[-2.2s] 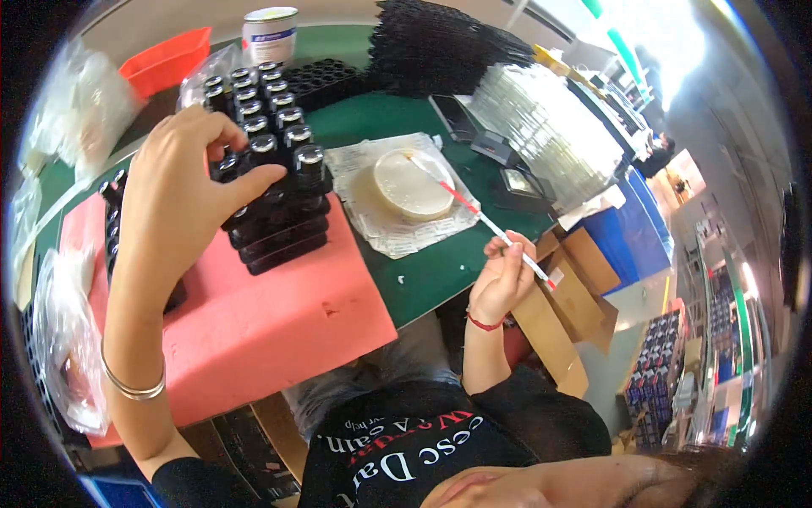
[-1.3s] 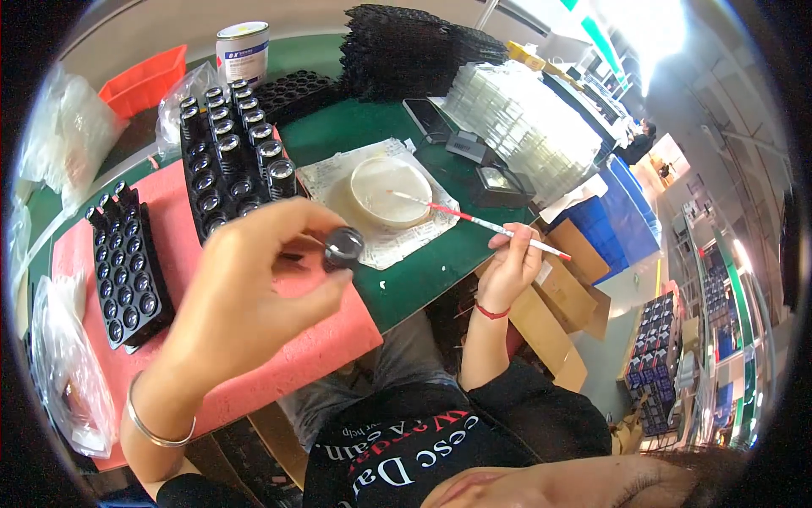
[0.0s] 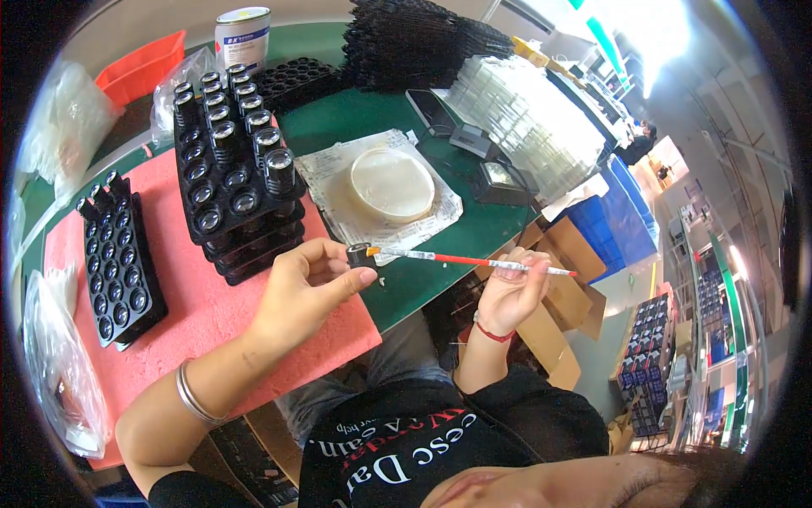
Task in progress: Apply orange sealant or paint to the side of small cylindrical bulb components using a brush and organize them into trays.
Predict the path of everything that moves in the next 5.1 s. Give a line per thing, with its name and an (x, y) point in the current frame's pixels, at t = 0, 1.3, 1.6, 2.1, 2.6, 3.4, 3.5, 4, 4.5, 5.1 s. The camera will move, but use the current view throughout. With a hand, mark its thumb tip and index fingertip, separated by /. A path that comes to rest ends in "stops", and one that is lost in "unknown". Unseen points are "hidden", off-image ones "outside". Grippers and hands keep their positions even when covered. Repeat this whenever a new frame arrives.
red and white paintbrush: (472, 262) (465, 217) (464, 215) (464, 219) (457, 221) (469, 227) (474, 224) (487, 231) (460, 258) (461, 255)
black cylindrical bulb component: (362, 258) (111, 195) stops
black cylindrical bulb component: (226, 138) (226, 138) (226, 138) (226, 138) (227, 138) (368, 290) (366, 284) (353, 253) (350, 246) (349, 247)
left hand: (368, 275)/(354, 266) (113, 200)/(97, 211) (120, 204)/(105, 210) (143, 157)/(125, 158) (221, 157)/(201, 137) (371, 308)/(352, 290) (368, 301)/(352, 283) (357, 271)/(351, 258) (357, 264)/(346, 252) (352, 264)/(348, 246)
right hand: (550, 262)/(527, 265) (527, 241)/(508, 239) (526, 241)/(508, 234) (523, 242)/(508, 238) (515, 241)/(497, 236) (517, 234)/(501, 234) (521, 233)/(504, 233) (552, 261)/(531, 251) (545, 265)/(522, 264) (538, 261)/(518, 261)

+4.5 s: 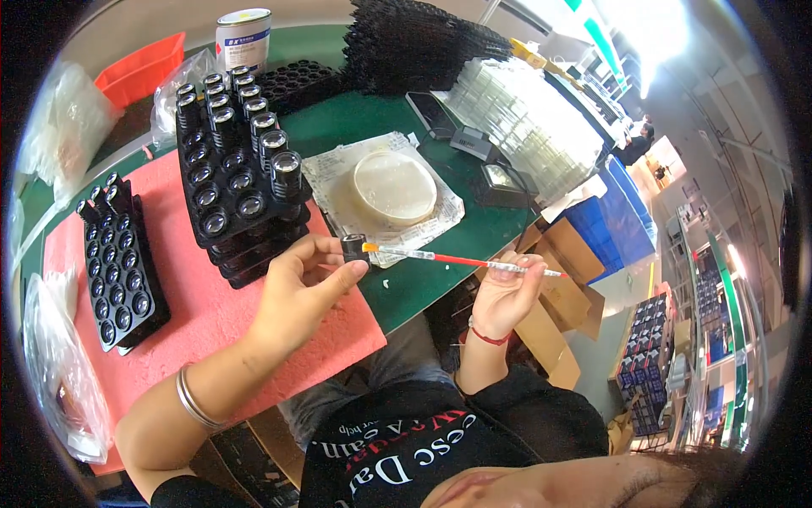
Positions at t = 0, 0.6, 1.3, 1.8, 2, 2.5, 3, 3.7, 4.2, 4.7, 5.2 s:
red and white paintbrush: (462, 260) (463, 257) (477, 220) (471, 217) (471, 217) (469, 219) (466, 223) (465, 238) (484, 239) (455, 268) (458, 260)
black cylindrical bulb component: (354, 249) (353, 250) (267, 130) (98, 202) (101, 199) (96, 203) (101, 210) stops
black cylindrical bulb component: (225, 124) (225, 124) (225, 124) (225, 124) (225, 124) (225, 124) (225, 126) (372, 297) (351, 255) stops
left hand: (361, 267)/(350, 255) (356, 267)/(352, 248) (238, 180)/(223, 115) (91, 202)/(79, 212) (99, 218)/(87, 223) (98, 199)/(81, 194) (224, 142)/(200, 129) (373, 316)/(354, 298) (358, 275)/(351, 263) (360, 277)/(346, 264) (357, 276)/(351, 258)
right hand: (545, 266)/(523, 265) (539, 262)/(519, 262) (538, 245)/(516, 238) (534, 243)/(513, 238) (534, 243)/(513, 238) (534, 244)/(512, 240) (525, 244)/(508, 242) (514, 250)/(496, 249) (552, 267)/(531, 260) (543, 269)/(521, 271) (538, 265)/(517, 264)

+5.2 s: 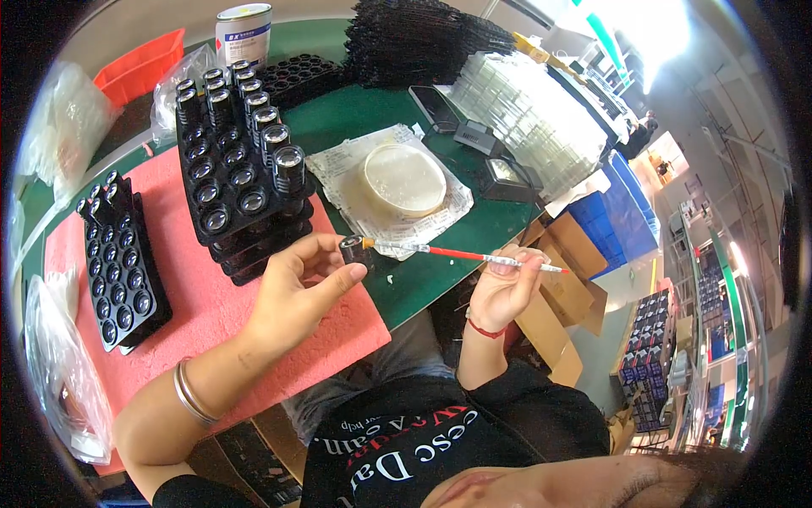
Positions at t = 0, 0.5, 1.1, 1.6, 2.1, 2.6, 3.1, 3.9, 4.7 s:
red and white paintbrush: (463, 255) (474, 224) (469, 219) (471, 220) (470, 214) (458, 211) (437, 209) (473, 212) (468, 245)
black cylindrical bulb component: (354, 250) (338, 343) (83, 216) (85, 214) (85, 226) stops
black cylindrical bulb component: (289, 166) (289, 166) (289, 166) (289, 166) (289, 166) (289, 166) (290, 169) (368, 302) (349, 251)
left hand: (362, 273)/(355, 254) (315, 368)/(319, 326) (81, 235)/(73, 243) (89, 236)/(75, 242) (89, 180)/(76, 178) (267, 218)/(233, 194) (281, 186)/(251, 165) (371, 321)/(360, 294) (353, 269)/(347, 257)
right hand: (543, 260)/(522, 259) (534, 247)/(513, 246) (531, 244)/(511, 243) (530, 243)/(511, 241) (511, 232)/(499, 224) (494, 229)/(480, 218) (465, 228)/(455, 214) (517, 228)/(499, 220) (546, 251)/(527, 248)

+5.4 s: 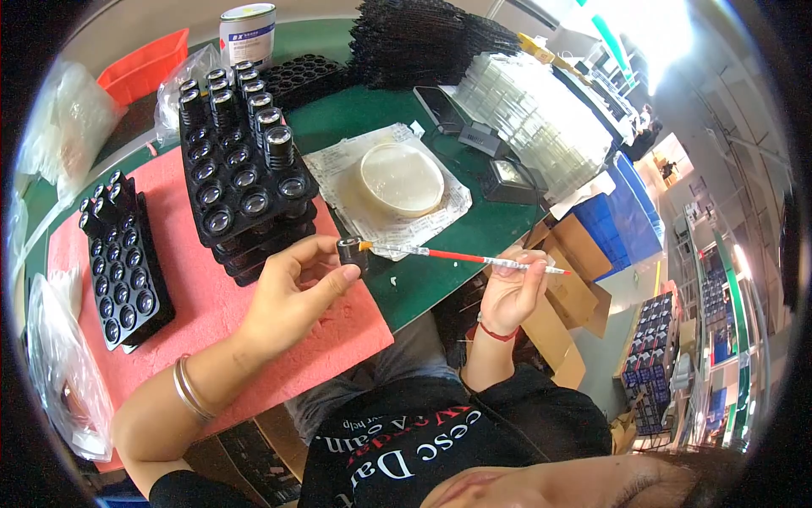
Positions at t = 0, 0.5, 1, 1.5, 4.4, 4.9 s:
red and white paintbrush: (462, 257) (469, 208) stops
black cylindrical bulb component: (353, 253) (371, 301) (110, 206) (125, 204) stops
left hand: (354, 270)/(352, 253) (360, 324)/(353, 283) (107, 218)/(93, 212) (120, 224)/(108, 219) (122, 232)/(107, 217) (126, 229)/(107, 216)
right hand: (546, 264)/(523, 262) (535, 237)/(511, 229) (534, 235)/(512, 225) stops

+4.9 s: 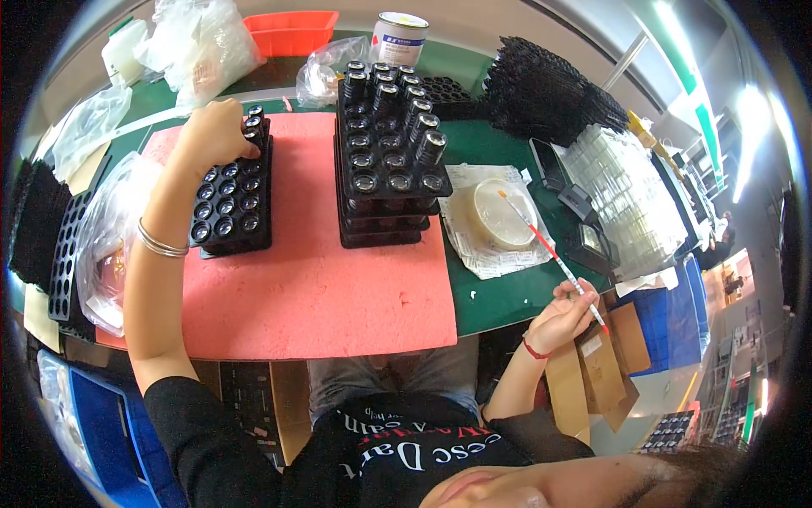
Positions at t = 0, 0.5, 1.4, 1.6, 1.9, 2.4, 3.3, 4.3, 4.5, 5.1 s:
black cylindrical bulb component: (251, 137) (273, 139) (289, 137) (292, 136) (254, 126) (253, 141) stops
left hand: (248, 158)/(232, 139) (251, 156)/(234, 143) (274, 153)/(273, 144) (280, 146)/(275, 130) (248, 142)/(237, 127) (254, 156)/(236, 154) (157, 177)/(149, 168) (115, 94)/(170, 83) (106, 95)/(178, 74) (292, 93)/(280, 94)

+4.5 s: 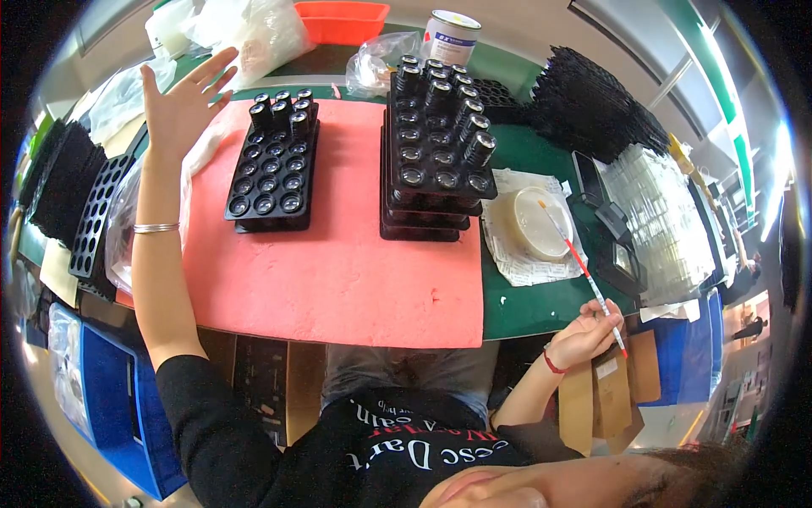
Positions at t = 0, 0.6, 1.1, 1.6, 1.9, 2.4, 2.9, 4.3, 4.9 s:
red and white paintbrush: (586, 273) (581, 275) (581, 274) (602, 275) (591, 284) (593, 279) (596, 276) (553, 307) (555, 316)
black cylindrical bulb component: (409, 79) (409, 79) (399, 74) (466, 320) (466, 293) (467, 275) (467, 274) (470, 262) (468, 260)
left hand: (152, 64)/(227, 50) (345, 79)/(332, 79) (399, 79)/(379, 61) (449, 325)/(479, 304) (456, 305)/(468, 282) (462, 293)/(466, 269) (463, 291)/(463, 271) (468, 280)/(466, 267) (466, 278)/(465, 261)
right hand: (621, 319)/(609, 303) (614, 316)/(604, 301) (614, 313)/(604, 300) (629, 296)/(615, 287) (623, 304)/(608, 298) (634, 301)/(618, 293) (636, 304)/(621, 296) (620, 335)/(602, 328) (628, 345)/(608, 337)

